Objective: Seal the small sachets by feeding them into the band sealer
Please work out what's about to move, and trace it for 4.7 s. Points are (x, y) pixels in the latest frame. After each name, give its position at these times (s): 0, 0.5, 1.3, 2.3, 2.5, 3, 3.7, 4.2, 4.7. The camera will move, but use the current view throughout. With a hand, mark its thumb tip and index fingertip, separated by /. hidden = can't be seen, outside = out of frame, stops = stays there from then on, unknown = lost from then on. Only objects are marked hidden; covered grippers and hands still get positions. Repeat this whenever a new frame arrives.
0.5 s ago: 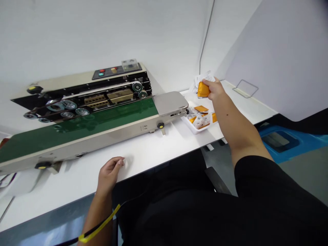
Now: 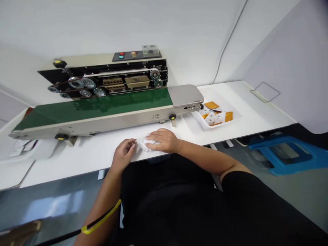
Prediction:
bunch of white and orange sachets: (147, 143) (144, 143) (136, 142) stops
white printed sachet: hidden hidden (161, 100) (122, 91) stops
white printed sachet: hidden hidden hidden (138, 147) (128, 147) (123, 139) (23, 116) stops
white printed sachet: hidden hidden hidden hidden hidden hidden hidden (136, 142) (122, 144)
left hand: (135, 145)/(136, 141) (146, 148)/(143, 137) (144, 149)/(142, 139) (137, 150)/(145, 143) (131, 146)/(133, 142) (132, 148)/(131, 145) (140, 147)/(139, 140) (133, 149)/(133, 140) (118, 144)/(118, 143)
right hand: (151, 147)/(145, 151) (151, 146)/(143, 134) (169, 89)/(170, 87) (149, 146)/(140, 142) (145, 138)/(140, 137) (136, 133)/(136, 133) (169, 79)/(168, 78) (145, 153)/(140, 142) (135, 149)/(130, 143)

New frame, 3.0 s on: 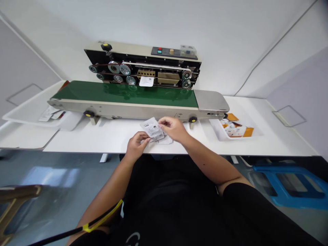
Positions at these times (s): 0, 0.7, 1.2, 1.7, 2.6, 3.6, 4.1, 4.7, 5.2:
white printed sachet: (152, 126) (83, 83) (83, 83) (83, 83) (83, 83) (83, 83) (83, 83) hidden hidden
white printed sachet: hidden hidden (153, 134) (141, 132) (196, 87) (169, 83) stops
white printed sachet: hidden hidden hidden hidden hidden (147, 131) (141, 130) (140, 128) (150, 138)
left hand: (150, 138)/(148, 135) (155, 139)/(155, 132) (149, 140)/(150, 131) (138, 131)/(137, 130) (157, 141)/(155, 128) (142, 133)/(143, 130) (138, 130)/(135, 129) (139, 131)/(134, 132) (148, 138)/(145, 134)
right hand: (159, 124)/(158, 124) (202, 80)/(200, 79) (159, 146)/(156, 135) (152, 140)/(148, 133) (200, 88)/(207, 81) (167, 132)/(164, 129) unknown

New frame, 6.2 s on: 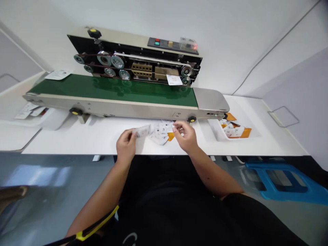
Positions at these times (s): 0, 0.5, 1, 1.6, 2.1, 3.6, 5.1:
white printed sachet: (142, 131) (147, 134) (196, 82) (177, 80) (177, 80) (177, 80) hidden
white printed sachet: hidden hidden hidden hidden (158, 139) (196, 80) (74, 63)
left hand: (137, 132)/(137, 131) (141, 137)/(137, 136) (142, 136)/(141, 132) (148, 138)/(148, 134) (157, 145)/(156, 134) (157, 147)/(157, 131) (152, 146)/(154, 136)
right hand: (173, 129)/(172, 126) (150, 136)/(148, 132) (199, 84)/(199, 82) (176, 116)/(174, 108) (159, 143)/(154, 134) (195, 80)/(197, 82) (178, 115)/(179, 114)

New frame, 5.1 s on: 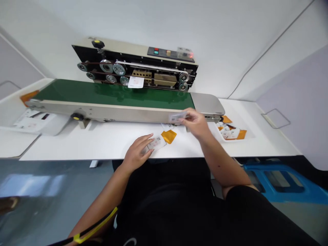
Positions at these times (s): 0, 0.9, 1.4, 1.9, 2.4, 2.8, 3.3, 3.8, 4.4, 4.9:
white printed sachet: (177, 118) (182, 87) (182, 87) (182, 87) (182, 87) (182, 87) (182, 87) (182, 87) hidden hidden
white printed sachet: (155, 144) (158, 146) (144, 139) (148, 141) (193, 87) (178, 88) stops
orange sachet: (169, 136) (169, 136) (169, 136) (169, 136) (169, 136) (169, 136) (162, 151) (197, 93) (196, 84) (186, 86)
left hand: (152, 149)/(155, 139) (158, 156)/(161, 142) (138, 137)/(141, 138) (147, 145)/(145, 140) (147, 146)/(147, 140) (146, 145)/(147, 141) (151, 147)/(151, 143) (149, 145)/(151, 143) stops
right hand: (177, 118)/(178, 117) (196, 89)/(191, 82) (165, 142)/(160, 139) (150, 142)/(150, 142) (194, 85)/(194, 86) (182, 115)/(179, 110) (167, 159)/(160, 158) (198, 85)/(196, 84) (202, 77)/(199, 79) (191, 91)/(187, 94)

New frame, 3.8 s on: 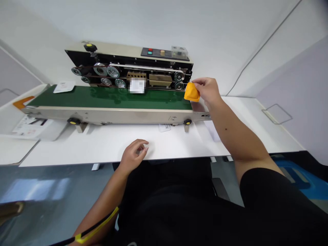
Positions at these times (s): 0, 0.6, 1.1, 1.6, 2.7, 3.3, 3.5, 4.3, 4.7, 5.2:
orange sachet: (192, 92) (191, 83) (181, 86) (96, 81) (96, 81) (96, 81) (96, 81) (96, 81) hidden hidden
white printed sachet: (165, 128) (165, 128) (165, 128) (165, 128) (190, 92) (173, 80) stops
right hand: (194, 84)/(192, 83) (198, 76)/(195, 78) (187, 90)/(183, 93) (162, 139)/(158, 136) (194, 86)/(192, 81) (194, 76)/(198, 71) (236, 83)/(238, 74) (215, 120)/(216, 119) (223, 127)/(219, 124) (221, 120)/(222, 117)

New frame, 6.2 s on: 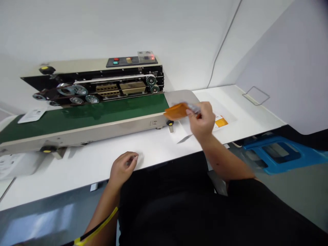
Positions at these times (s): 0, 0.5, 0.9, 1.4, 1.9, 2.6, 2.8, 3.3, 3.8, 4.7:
bunch of white and orange sachets: (180, 111) (144, 144) (142, 145) (143, 153) (144, 147) (143, 142) stops
white printed sachet: hidden hidden hidden hidden (143, 152) (137, 142) (161, 93) (148, 93) stops
orange sachet: hidden hidden hidden hidden (146, 149) (146, 149) (146, 149) (146, 149) (158, 165) (146, 93)
left hand: (136, 157)/(138, 157) (135, 158)/(136, 157) (130, 157)/(131, 158) (139, 158)/(141, 146) (140, 157)/(143, 148) (137, 161)/(132, 150) (140, 158)/(134, 144) (143, 158)/(137, 143) stops
right hand: (185, 113)/(183, 108) (145, 146)/(141, 149) (145, 146)/(142, 148) (146, 154)/(140, 155) (148, 159)/(141, 145) (138, 147)/(137, 145) (163, 101)/(163, 95) (160, 104)/(159, 100) (166, 159)/(160, 160) (155, 129)/(151, 125)

